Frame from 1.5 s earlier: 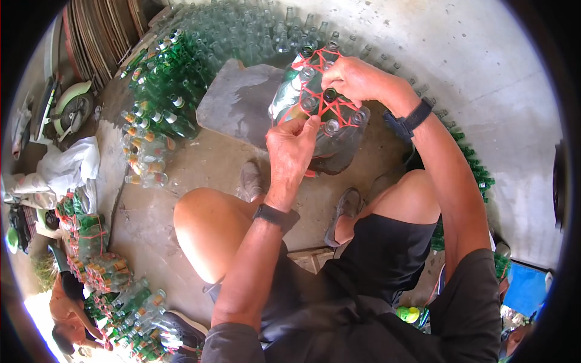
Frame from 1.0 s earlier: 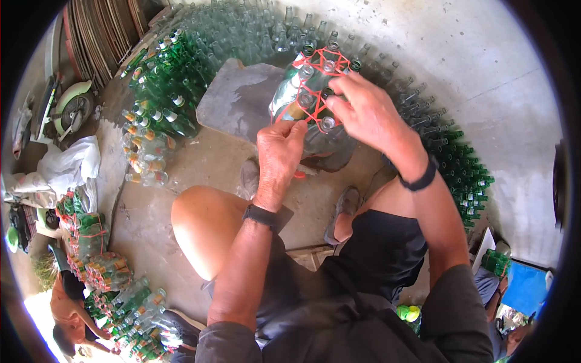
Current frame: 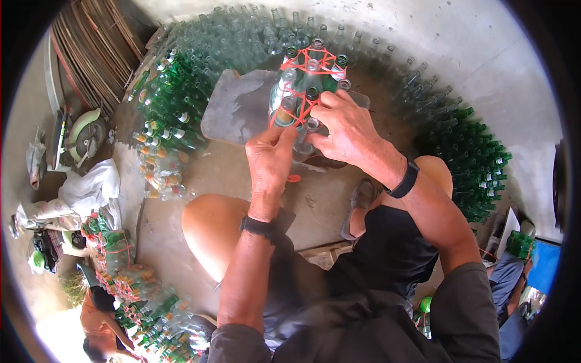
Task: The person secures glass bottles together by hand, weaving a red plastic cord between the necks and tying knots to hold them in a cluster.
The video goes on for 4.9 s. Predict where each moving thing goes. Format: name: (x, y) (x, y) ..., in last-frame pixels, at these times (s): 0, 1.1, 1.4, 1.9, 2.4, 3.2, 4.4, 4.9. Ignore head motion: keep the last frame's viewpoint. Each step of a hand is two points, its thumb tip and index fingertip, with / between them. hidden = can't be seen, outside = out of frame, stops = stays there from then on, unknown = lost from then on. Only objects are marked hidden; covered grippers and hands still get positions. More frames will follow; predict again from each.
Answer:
bundle of glass bottles: (309, 94) (291, 97) stops
red plastic cord: (302, 111) (313, 108) (314, 110) (318, 118) (322, 120) (328, 126) (315, 100) (318, 102)
left hand: (292, 128)/(293, 134) (313, 127)/(318, 131) (312, 129)/(318, 133) (322, 150)/(321, 159) (313, 121)/(317, 110) (315, 119)/(318, 113) (314, 117)/(314, 111) (316, 112)/(316, 109)
right hand: (316, 135)/(317, 117) (338, 117)/(334, 109) (333, 120)/(336, 117) (319, 130)/(327, 136) (325, 127)/(329, 131) (333, 136)/(339, 141) (327, 99)/(326, 103) (325, 100)/(326, 102)

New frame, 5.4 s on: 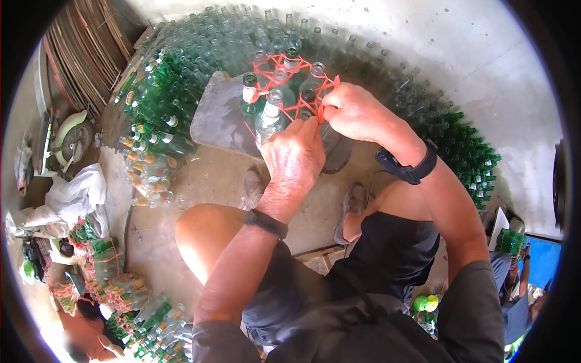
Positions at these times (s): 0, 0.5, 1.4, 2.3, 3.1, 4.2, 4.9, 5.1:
left hand: (315, 128)/(314, 128) (312, 132)/(312, 131) (313, 122)/(313, 117) (314, 117)/(315, 114) (315, 118)/(317, 111) (312, 115)/(315, 110) stops
right hand: (332, 108)/(334, 112) (325, 103)/(331, 117) (328, 98)/(333, 106) (330, 103)/(323, 111) (333, 108)/(321, 110) (331, 114)/(326, 112) (322, 115)/(321, 113) (321, 114)/(326, 115)

